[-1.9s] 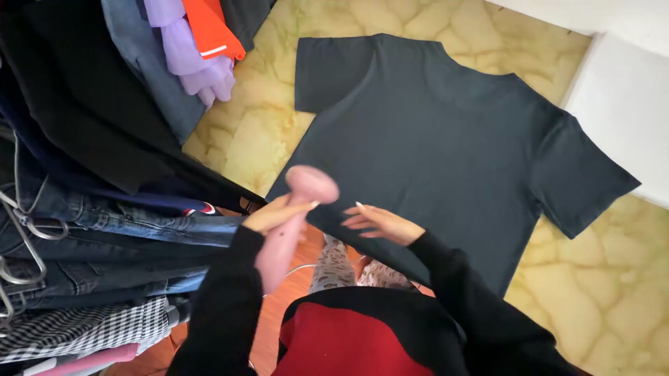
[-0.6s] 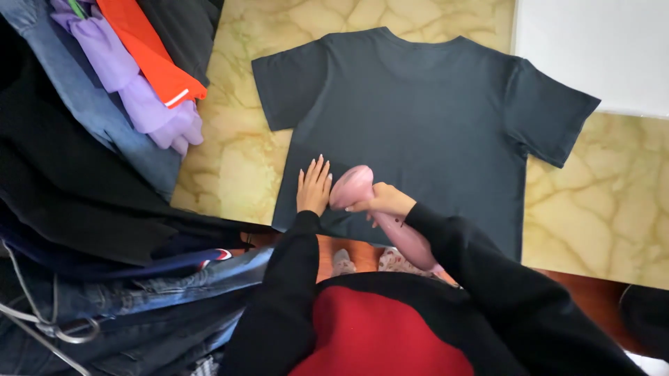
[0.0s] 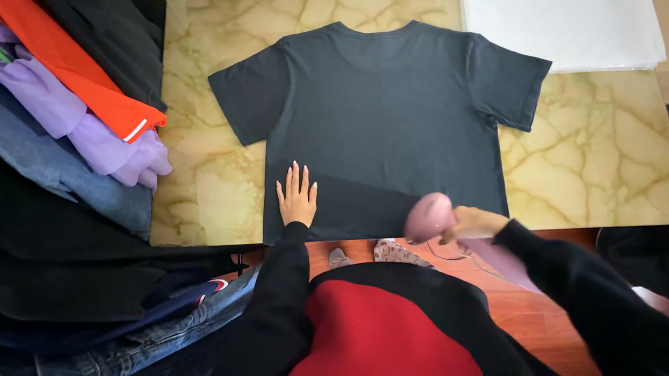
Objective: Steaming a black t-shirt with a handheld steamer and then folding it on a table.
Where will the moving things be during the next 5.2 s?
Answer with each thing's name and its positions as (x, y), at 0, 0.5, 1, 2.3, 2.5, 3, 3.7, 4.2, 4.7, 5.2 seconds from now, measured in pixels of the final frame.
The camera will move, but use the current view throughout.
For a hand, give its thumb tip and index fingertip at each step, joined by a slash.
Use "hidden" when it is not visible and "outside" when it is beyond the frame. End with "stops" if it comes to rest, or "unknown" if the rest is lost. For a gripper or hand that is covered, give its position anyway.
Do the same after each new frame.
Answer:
pink handheld steamer: (473, 237) (380, 233) (512, 226) (471, 180) (525, 190) (529, 167) (445, 136) (553, 161) (593, 148) (586, 145)
left hand: (316, 185)/(307, 167) (322, 204)/(320, 187) (327, 205)/(319, 188) (347, 191)/(340, 174) (329, 185)/(320, 169) (350, 167)/(344, 151) (317, 169)/(306, 152) (318, 167)/(309, 150) (317, 169)/(308, 152) (311, 170)/(300, 155)
right hand: (437, 248)/(447, 245) (353, 247)/(366, 233) (488, 228)/(497, 234) (456, 191)/(461, 188) (513, 201)/(517, 198) (509, 180)/(524, 176) (425, 143)/(433, 141) (538, 167)/(541, 166) (570, 144)/(591, 140) (558, 142)/(584, 137)

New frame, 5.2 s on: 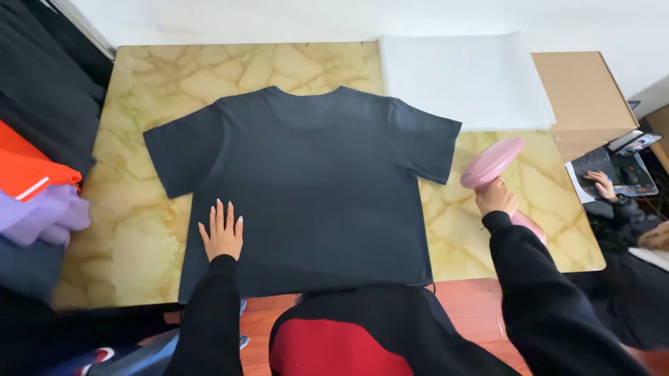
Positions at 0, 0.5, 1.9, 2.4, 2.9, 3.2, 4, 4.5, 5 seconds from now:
black t-shirt: (307, 184) (307, 184) (307, 184) (307, 184) (310, 183) (310, 183) (308, 177) (309, 169) (307, 172)
left hand: (241, 220)/(231, 205) (301, 219)/(288, 204) (192, 290)/(180, 278) (193, 297)/(180, 300) (189, 293)/(179, 300) (185, 288)/(177, 293) (184, 196)/(167, 199) (190, 186)/(182, 186) (288, 202)/(279, 184)
right hand: (475, 190)/(497, 186) (456, 178)/(493, 165) (428, 262)/(438, 249) (431, 282)/(442, 278) (435, 277)/(445, 278) (442, 269)/(450, 268) (433, 190)/(443, 187) (403, 178)/(410, 178) (331, 208)/(334, 186)

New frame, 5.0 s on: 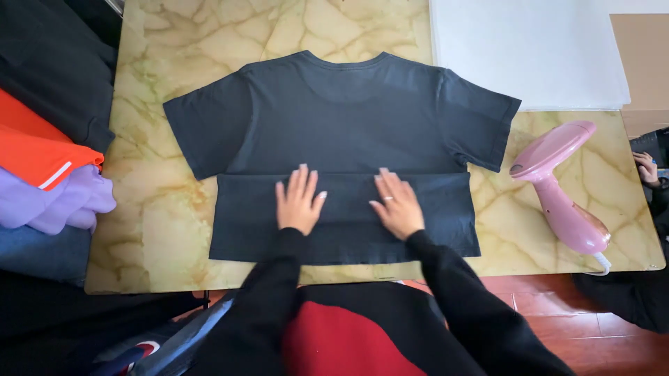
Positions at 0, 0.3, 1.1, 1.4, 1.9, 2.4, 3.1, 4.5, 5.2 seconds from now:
left hand: (324, 193)/(315, 172) (246, 208)/(229, 194) (218, 227)/(203, 235) (212, 230)/(201, 238) (210, 227)/(201, 235) (210, 232)/(200, 238) (268, 194)/(253, 177) (235, 221)/(219, 207) (303, 207)/(288, 193)
right hand: (371, 201)/(377, 177) (452, 199)/(465, 178) (441, 223)/(451, 202) (444, 221)/(460, 201) (486, 225)/(488, 234) (476, 231)/(492, 234) (420, 197)/(438, 178) (449, 203)/(461, 186) (463, 230)/(471, 209)

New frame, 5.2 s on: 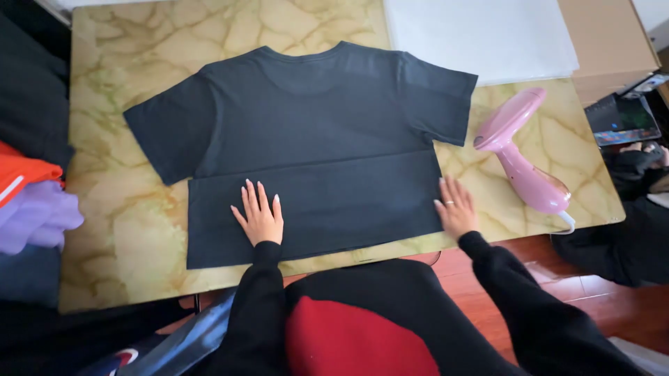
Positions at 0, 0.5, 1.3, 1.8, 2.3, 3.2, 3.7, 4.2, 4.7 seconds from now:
pink handheld steamer: (520, 163) (520, 163) (508, 165) (424, 181) (361, 197) (360, 204) (449, 206) (426, 209) (397, 212)
left hand: (277, 197)/(261, 184) (266, 201)/(256, 207) (289, 186)/(279, 168) (289, 186)/(285, 167) (292, 189)/(288, 170) stops
right hand: (436, 202)/(441, 181) (465, 194)/(480, 174) (489, 175)/(510, 153) (408, 188)/(414, 170) (344, 200)/(352, 190) (342, 210)/(347, 193) (438, 206)/(441, 198) (408, 216)/(412, 196) (383, 226)/(382, 209)

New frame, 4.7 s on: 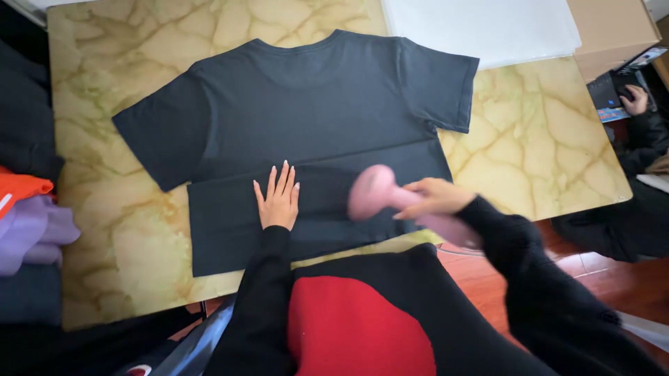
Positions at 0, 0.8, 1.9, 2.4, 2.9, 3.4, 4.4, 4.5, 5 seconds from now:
pink handheld steamer: (414, 206) (417, 204) (516, 187) (391, 196) (408, 200) (496, 192) (391, 208) (411, 206) (461, 202)
left hand: (296, 186)/(294, 168) (303, 198)/(301, 185) (309, 202)/(301, 183) stops
right hand: (398, 221)/(394, 202) (404, 224)/(398, 197) (506, 197)/(506, 191) (378, 211)/(376, 193) (399, 215)/(391, 198) (487, 205)/(494, 199) (374, 228)/(372, 208) (395, 220)/(394, 203) (439, 218)/(442, 196)

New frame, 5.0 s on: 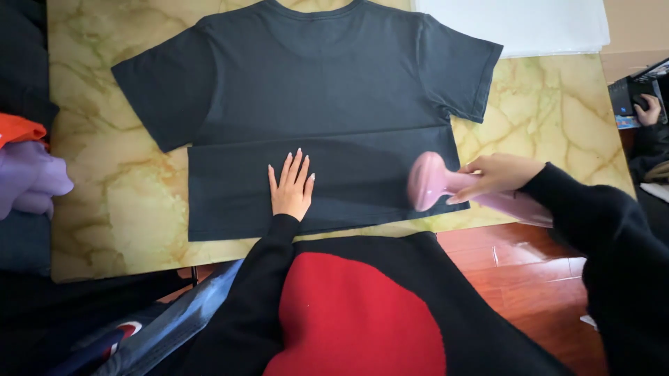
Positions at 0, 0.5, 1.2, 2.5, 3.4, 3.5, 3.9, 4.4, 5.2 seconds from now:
pink handheld steamer: (476, 189) (374, 195) (477, 189) (528, 189) (536, 225) (540, 224) (497, 216) (528, 225) (477, 177)
left hand: (313, 176)/(309, 157) (302, 177)/(302, 160) (301, 177)/(303, 162) (348, 197)/(347, 173) (412, 207)/(423, 182) (412, 207)/(424, 183) (412, 205)/(422, 181) (412, 204)/(424, 181) (407, 202)/(416, 176)
right hand: (452, 203)/(454, 182) (355, 211)/(357, 194) (460, 201)/(468, 198) (505, 192)/(513, 181) (506, 211)/(514, 214) (518, 204)/(527, 203) (484, 201)/(484, 194) (507, 204)/(514, 212) (461, 149)/(463, 159)

